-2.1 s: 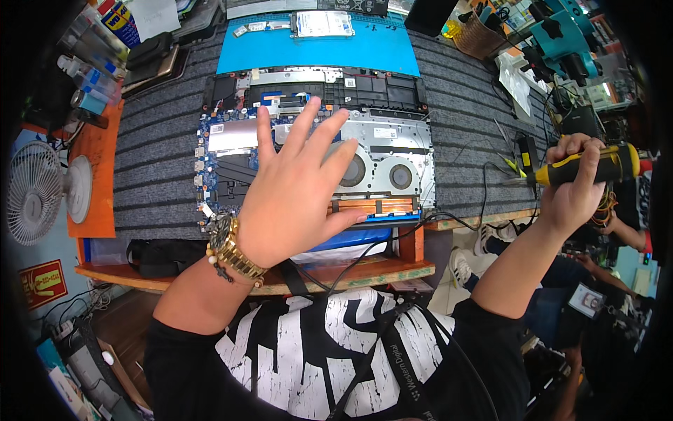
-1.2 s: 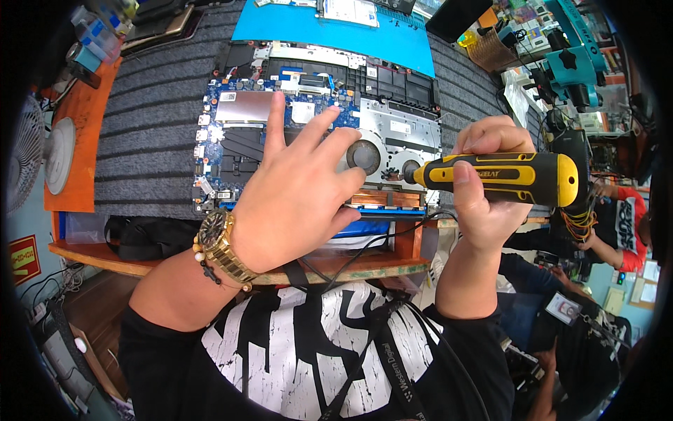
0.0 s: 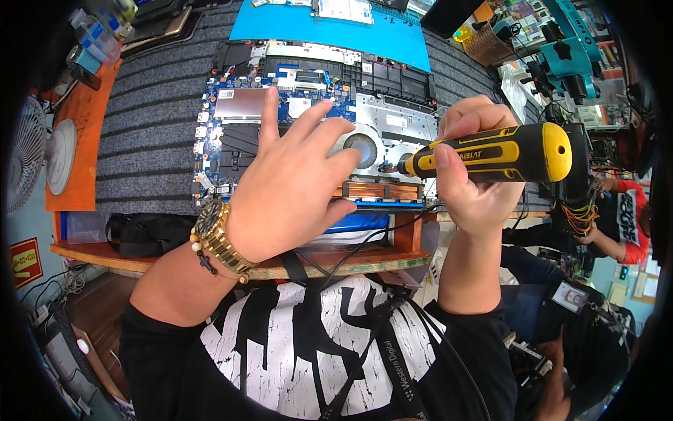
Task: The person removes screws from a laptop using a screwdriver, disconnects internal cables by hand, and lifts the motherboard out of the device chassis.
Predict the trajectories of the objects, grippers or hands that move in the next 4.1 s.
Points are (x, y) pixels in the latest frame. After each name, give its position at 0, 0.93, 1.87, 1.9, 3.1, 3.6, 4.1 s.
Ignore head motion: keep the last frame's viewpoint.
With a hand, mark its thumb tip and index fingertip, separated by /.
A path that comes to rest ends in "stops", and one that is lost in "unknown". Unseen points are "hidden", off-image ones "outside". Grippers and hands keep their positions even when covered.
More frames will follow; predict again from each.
yellow and black electric screwdriver: (489, 155) (531, 171) (476, 121) (477, 121) (487, 128) stops
right hand: (426, 153)/(460, 128) (553, 164)/(537, 144) (471, 112)/(479, 111) (471, 112)/(479, 111) (396, 202)/(404, 144) (402, 208)/(414, 156) (409, 205)/(412, 158)

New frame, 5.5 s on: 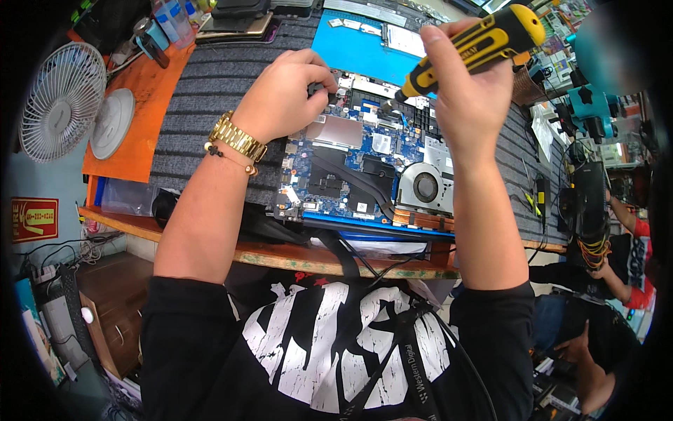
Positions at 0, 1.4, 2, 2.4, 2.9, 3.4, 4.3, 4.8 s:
yellow and black electric screwdriver: (473, 49) (413, 37) (406, 35) (411, 33) (415, 35) (444, 36) (559, 112) (503, 132)
left hand: (321, 90)/(327, 88) (319, 90)/(328, 89) (321, 91)/(325, 88) (328, 96)/(325, 90) (330, 106)/(325, 92) (334, 104)/(326, 92) (319, 70)/(314, 66) (295, 59)/(291, 56)
right hand: (430, 33)/(445, 32) (364, 35)/(384, 26) (355, 37)/(372, 30) (357, 35)/(374, 29) (360, 34)/(377, 29) (401, 23)/(411, 21) (565, 88)/(556, 92) (499, 127)/(509, 128)

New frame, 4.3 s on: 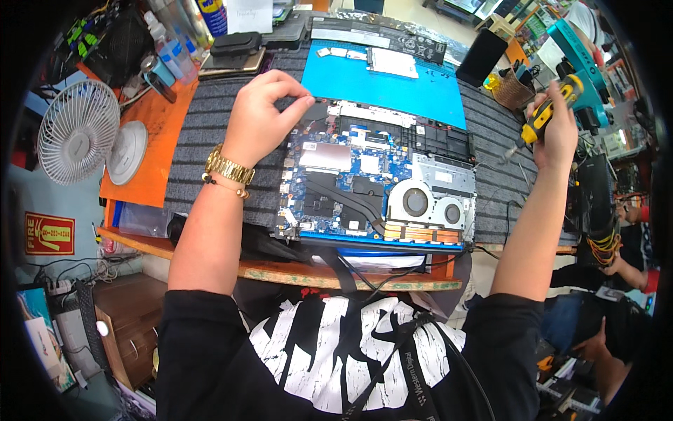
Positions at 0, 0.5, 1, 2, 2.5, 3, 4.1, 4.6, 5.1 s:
yellow and black electric screwdriver: (549, 109) (505, 140) (509, 141) (507, 138) (509, 137) (505, 138) stops
thin metal pry tool: (523, 174) hidden hidden hidden hidden hidden hidden hidden (343, 111)
left hand: (309, 101)/(303, 98) (286, 92)/(283, 89) (249, 76)/(246, 74) (332, 76)/(328, 72) (418, 74)/(414, 70) (375, 62)/(370, 54) (292, 107)/(291, 104) (293, 107)/(293, 103) (290, 110)/(297, 96)
right hand: (549, 83)/(542, 89) (494, 135)/(505, 134) (499, 135)/(507, 135) (493, 135)/(502, 135) (494, 134)/(502, 132) (491, 136)/(502, 132) (527, 181)/(533, 180) (545, 165)/(544, 165) (373, 105)/(365, 103)

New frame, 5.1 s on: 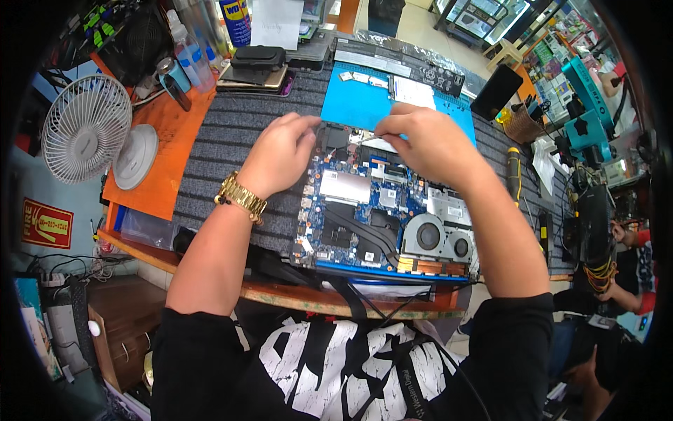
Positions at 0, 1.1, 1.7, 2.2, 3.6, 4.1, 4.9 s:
right hand: (394, 136)/(386, 134) (372, 141)/(366, 140) (367, 139)/(363, 137) stops

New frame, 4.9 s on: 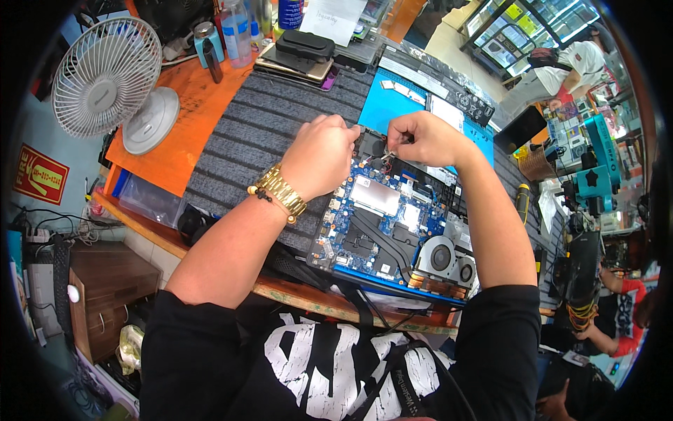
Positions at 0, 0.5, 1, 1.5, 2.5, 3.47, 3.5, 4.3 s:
left hand: (348, 144)/(355, 131) (349, 144)/(356, 132) (349, 144)/(357, 130) (350, 144)/(357, 131) (350, 145)/(357, 133) (350, 145)/(357, 133) (350, 145)/(357, 133) (357, 161)/(370, 160)
right hand: (395, 154)/(395, 152) (397, 152)/(394, 151) (402, 149)/(400, 146) (396, 157)/(393, 152) (394, 158)/(386, 148) (385, 165)/(383, 152) (385, 162)/(384, 150) (410, 173)/(399, 171)

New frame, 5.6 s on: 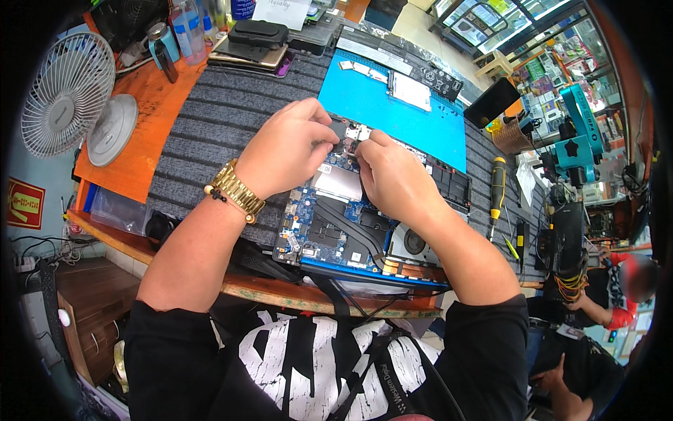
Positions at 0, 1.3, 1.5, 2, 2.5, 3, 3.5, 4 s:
thin metal pry tool: (352, 154) hidden hidden hidden hidden hidden hidden (407, 134)
left hand: (324, 144)/(331, 140) (326, 145)/(325, 141) (327, 145)/(327, 142) (326, 140)/(323, 140) (328, 139)/(326, 136) (326, 141)/(321, 137) (325, 133)/(327, 129) (345, 137)/(343, 133)
right hand: (364, 162)/(360, 153) (364, 162)/(357, 155) (362, 161)/(354, 155) (359, 160)/(353, 155) (359, 153)/(358, 154) (360, 158)/(353, 151) (362, 156)/(358, 153) (408, 156)/(408, 141)

